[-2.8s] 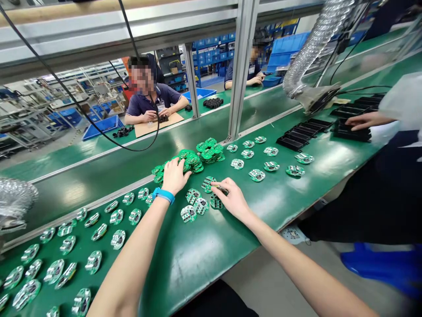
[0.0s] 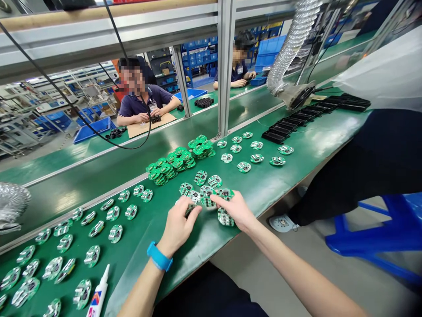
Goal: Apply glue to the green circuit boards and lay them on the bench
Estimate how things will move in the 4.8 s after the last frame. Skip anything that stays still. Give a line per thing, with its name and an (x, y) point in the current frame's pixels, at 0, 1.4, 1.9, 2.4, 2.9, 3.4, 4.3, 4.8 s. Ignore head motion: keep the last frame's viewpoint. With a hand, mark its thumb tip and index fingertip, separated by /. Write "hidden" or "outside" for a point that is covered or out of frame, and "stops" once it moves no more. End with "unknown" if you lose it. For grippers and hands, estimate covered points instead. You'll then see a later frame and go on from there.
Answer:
panel of joined green circuit boards: (223, 205) (208, 191) hidden hidden hidden hidden hidden hidden
panel of joined green circuit boards: hidden hidden hidden hidden (194, 183) (190, 208) (200, 240) (197, 217)
left hand: (200, 207)/(198, 212) (208, 206)/(208, 211) (190, 177)/(183, 168) (177, 159)/(180, 155) (186, 178)/(189, 178) (190, 200)/(189, 199) (197, 237)/(196, 236) (191, 212)/(187, 208)
right hand: (208, 197)/(216, 204) (204, 177)/(202, 187) (196, 181)/(197, 178) (203, 169)/(200, 175) (195, 179)/(195, 168) (189, 197)/(193, 203) (201, 225)/(202, 234) (201, 211)/(202, 220)

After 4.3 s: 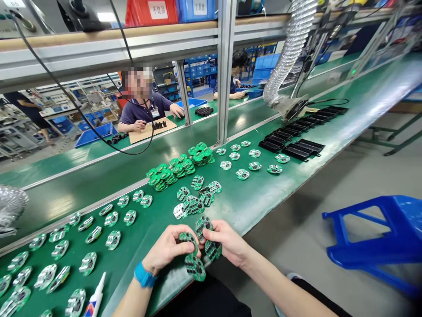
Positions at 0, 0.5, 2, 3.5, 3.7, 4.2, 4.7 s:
panel of joined green circuit boards: (200, 247) (196, 223) (195, 228) hidden hidden hidden hidden
panel of joined green circuit boards: hidden hidden hidden (162, 173) (160, 174) (186, 227) (190, 229)
left hand: (196, 243)/(195, 242) (190, 218)/(187, 214) (178, 209)/(178, 200) (167, 183)/(159, 167) (165, 178)/(156, 164) (180, 223)/(189, 225) (191, 229)/(193, 227)
right hand: (201, 231)/(201, 241) (200, 217)/(201, 226) (186, 233)/(193, 234) (177, 230)/(168, 231) (176, 230)/(168, 230) (184, 213)/(180, 209) (187, 220)/(185, 215)

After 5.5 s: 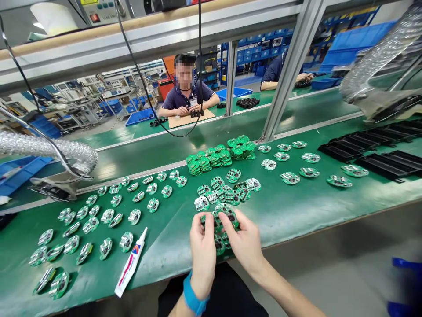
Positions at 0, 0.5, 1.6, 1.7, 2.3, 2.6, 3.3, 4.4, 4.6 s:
panel of joined green circuit boards: hidden hidden (198, 160) (198, 160) (201, 160) (202, 158) (216, 208) (208, 223) (212, 240)
right hand: (222, 213)/(228, 228) (226, 204)/(225, 224) (216, 177)/(212, 174) (217, 174)/(212, 171) (225, 170)/(223, 171) (225, 167)/(223, 164) (219, 204)/(214, 203) (209, 215)/(208, 202) (202, 226)/(206, 225)

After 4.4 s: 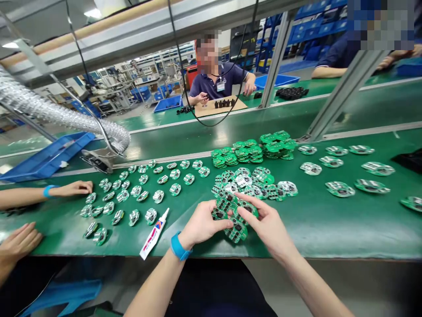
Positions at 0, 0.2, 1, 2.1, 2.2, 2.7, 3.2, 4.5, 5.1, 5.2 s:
white glue tube: (154, 234) (154, 234) (154, 234) (156, 233) (160, 236) (196, 252) (214, 244) (241, 241) (222, 212) (217, 208)
panel of joined green circuit boards: (231, 216) (233, 233) (238, 225) hidden hidden hidden hidden hidden hidden hidden
left hand: (236, 225)/(232, 219) (231, 241)/(225, 232) (231, 195)/(226, 207) (160, 239)/(151, 234) (164, 242)/(156, 238) (192, 255)/(184, 249) (201, 252)/(200, 256) (235, 221)/(241, 220) (216, 193)/(226, 200) (210, 190)/(218, 195)
right hand: (234, 209)/(232, 196) (225, 218)/(227, 217) (245, 201)/(239, 221) (253, 220)/(255, 208) (245, 224)/(244, 214) (202, 256)/(202, 249) (228, 232)/(224, 240) (242, 233)/(236, 233) (266, 227)/(265, 218) (263, 229)/(266, 209)

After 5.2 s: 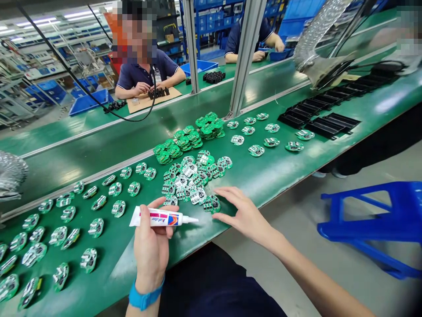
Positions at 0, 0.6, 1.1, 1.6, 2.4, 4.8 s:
white glue tube: (162, 217) (173, 212) (179, 217) (180, 221) (175, 229) hidden
round green circuit board: (212, 204) (218, 212) (216, 217) (214, 219) (213, 219) (303, 142)
left hand: (146, 202)/(164, 200) (165, 199)/(178, 198) (165, 203)/(185, 204) (167, 208)/(187, 209) (163, 216)/(187, 217) unknown
right hand: (212, 213)/(210, 193) (213, 223)/(220, 206) (210, 229)/(217, 212) (208, 230)/(216, 214) (209, 228)/(217, 213) (302, 142)/(310, 144)

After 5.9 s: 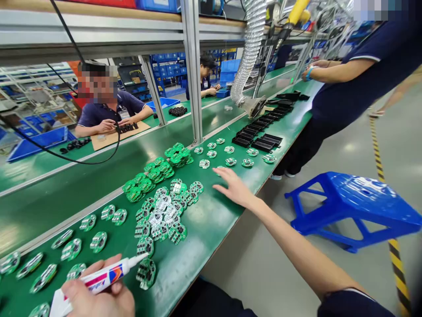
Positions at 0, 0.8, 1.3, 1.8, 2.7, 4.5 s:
white glue tube: (98, 282) (102, 281) (119, 278) (133, 276) (127, 291) (132, 299)
round green circuit board: (196, 188) (210, 199) (199, 224) (177, 252) (178, 254) (186, 248)
left hand: (77, 275)/(95, 278) (80, 276)/(106, 272) (89, 272)/(124, 261) (108, 273)/(145, 256) (107, 287)/(142, 267) (107, 305)/(149, 274)
right hand: (217, 184)/(215, 169) (213, 211)/(207, 190) (202, 231)/(198, 217) (181, 259)/(175, 243) (182, 263)/(175, 247) (188, 258)/(186, 241)

